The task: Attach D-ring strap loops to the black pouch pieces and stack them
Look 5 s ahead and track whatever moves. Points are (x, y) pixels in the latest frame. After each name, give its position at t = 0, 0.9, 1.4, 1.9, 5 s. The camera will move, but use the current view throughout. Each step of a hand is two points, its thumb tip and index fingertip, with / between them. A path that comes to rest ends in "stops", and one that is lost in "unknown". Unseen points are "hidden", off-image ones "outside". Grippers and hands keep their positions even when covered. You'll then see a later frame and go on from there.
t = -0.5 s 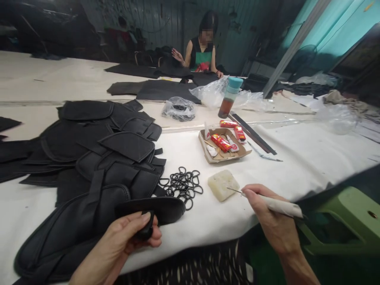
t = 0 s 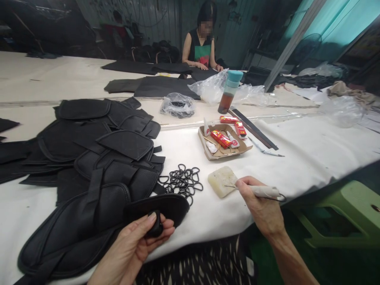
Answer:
awl with white wrapped handle: (259, 191) (227, 209) (206, 222) (196, 223) hidden
black pouch piece with strap: (157, 210) (114, 235) (88, 245) (88, 244) hidden
black D-ring: (156, 230) (152, 239) (151, 241) (152, 242) hidden
left hand: (163, 218)/(165, 219) (157, 219)/(163, 225) (153, 223)/(164, 226) (152, 225)/(163, 227) outside

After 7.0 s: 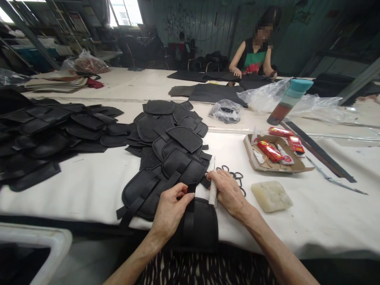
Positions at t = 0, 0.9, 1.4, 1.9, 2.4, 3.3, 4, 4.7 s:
awl with white wrapped handle: (214, 188) (228, 211) (228, 213) (224, 194) (206, 215) (220, 211) (222, 221) (216, 259)
black pouch piece with strap: (195, 224) (192, 227) (198, 230) (203, 234) (197, 238) (203, 235) (193, 209) (192, 211)
black D-ring: hidden hidden (223, 199) (212, 188) (198, 196) (199, 203) (197, 216) (195, 232)
left hand: (195, 192)/(190, 199) (187, 197)/(186, 201) (197, 199)/(198, 203) (203, 200)/(205, 206) (203, 201)/(208, 206) (201, 204)/(202, 199) (194, 204)/(207, 231) (195, 213)/(201, 220)
right hand: (217, 185)/(206, 182) (226, 202)/(217, 199) (226, 201)/(220, 198) (217, 187)/(217, 186) (203, 205)/(195, 206) (204, 202)/(210, 201) (208, 203)/(210, 205) (204, 236)/(200, 243)

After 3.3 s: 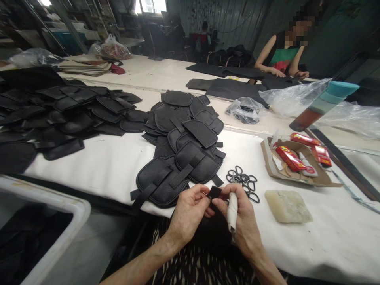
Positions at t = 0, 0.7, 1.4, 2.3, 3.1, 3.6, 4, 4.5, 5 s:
awl with white wrapped handle: (233, 210) (237, 221) (227, 257) (222, 242) (230, 226) (236, 220) (234, 219) (237, 214) (328, 242)
black pouch piece with strap: (211, 230) (203, 203) (201, 205) (199, 210) (198, 210) (202, 209) (201, 209) (202, 209) (209, 203)
black D-ring: (211, 198) (209, 211) (206, 226) hidden (201, 238) (199, 237) (199, 230) (198, 230) (204, 221)
left hand: (213, 199)/(214, 195) (206, 198)/(218, 227) (208, 207)/(212, 216) (210, 217)/(216, 231) (205, 213)/(216, 224) (204, 211)/(210, 218) (201, 212)/(211, 220) (201, 208)/(207, 218) (208, 202)/(213, 214)
right hand: (216, 198)/(222, 198) (222, 200)/(224, 202) (215, 232)/(212, 238) (211, 222)/(216, 230) (219, 212)/(224, 208) (217, 204)/(225, 206) (215, 202)/(224, 206) (219, 201)/(226, 201) (328, 247)/(296, 217)

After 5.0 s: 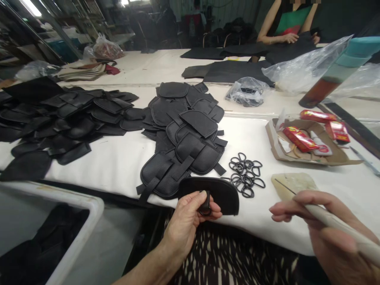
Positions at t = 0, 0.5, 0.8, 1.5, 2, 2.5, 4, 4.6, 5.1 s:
awl with white wrapped handle: (335, 224) outside outside outside (276, 209) (256, 203) (293, 230) (288, 229) (285, 226)
black pouch piece with strap: (209, 192) (211, 177) (210, 177) (210, 179) (209, 183) (205, 181) (205, 186) (205, 187) (50, 68)
black D-ring: (205, 210) (207, 193) (205, 195) (207, 195) (208, 199) (208, 200) (203, 200) (203, 202) hidden
left hand: (208, 191)/(213, 202) (212, 181)/(213, 186) (210, 182)/(211, 186) (212, 185)/(214, 188) (209, 187)/(216, 190) (207, 187)/(215, 190) (204, 184)/(211, 195) (204, 185)/(211, 195) (75, 85)/(98, 85)
right hand: (334, 230)/(300, 200) (351, 203)/(340, 215) (335, 190)/(332, 207) (348, 204)/(336, 217) (244, 191)/(240, 200) (229, 187)/(227, 198) (276, 220)/(265, 226) (267, 219)/(259, 225) (263, 217)/(256, 223)

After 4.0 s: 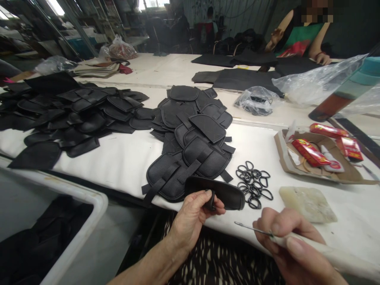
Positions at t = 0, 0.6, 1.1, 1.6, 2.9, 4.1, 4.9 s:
awl with white wrapped handle: (315, 249) (307, 247) (301, 244) (295, 229) (233, 205) (239, 200) (243, 193)
black pouch piece with strap: (215, 192) (216, 193) (81, 65) (45, 78) stops
black pouch piece with strap: (180, 179) (180, 179) (180, 179) (181, 182) (201, 189) (227, 220) (225, 214)
black D-ring: hidden hidden hidden hidden (230, 184) (230, 173) (226, 172)
left hand: (212, 190)/(220, 201) (213, 191)/(220, 202) (98, 82)/(118, 83) (183, 168)/(182, 166) (200, 160)/(199, 159) (224, 182)/(222, 196) (217, 182)/(223, 169)
right hand: (295, 237)/(281, 241) (283, 234)/(273, 240) (278, 231)/(269, 237) (265, 209)/(259, 212) (233, 191)/(227, 192) (240, 181)/(231, 174) (242, 186)/(232, 186)

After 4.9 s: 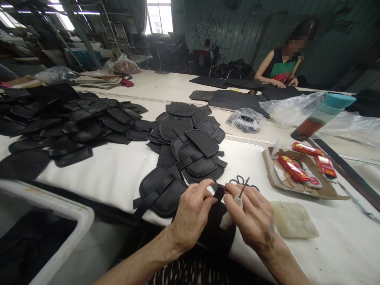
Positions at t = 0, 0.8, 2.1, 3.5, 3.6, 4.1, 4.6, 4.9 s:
awl with white wrapped handle: (233, 207) (229, 217) (219, 251) (227, 244) (227, 244) (227, 244) (234, 250) (244, 223)
black pouch piece with strap: (217, 230) (214, 233) (203, 204) (208, 206) (208, 206) stops
black D-ring: (218, 187) (216, 198) hidden (211, 219) (211, 219) (211, 221) (209, 230) (207, 236)
left hand: (210, 197)/(216, 184) (210, 200)/(215, 183) (204, 200)/(211, 221) (211, 219)/(216, 229) (214, 220)/(218, 231) (214, 220)/(218, 232) (209, 215)/(219, 221) (210, 214)/(219, 222)
right hand: (232, 200)/(223, 200) (227, 210)/(217, 210) (212, 227)/(207, 241) (216, 224)/(219, 230) (217, 224)/(219, 230) (216, 224)/(220, 232) (224, 226)/(227, 233) (227, 208)/(236, 210)

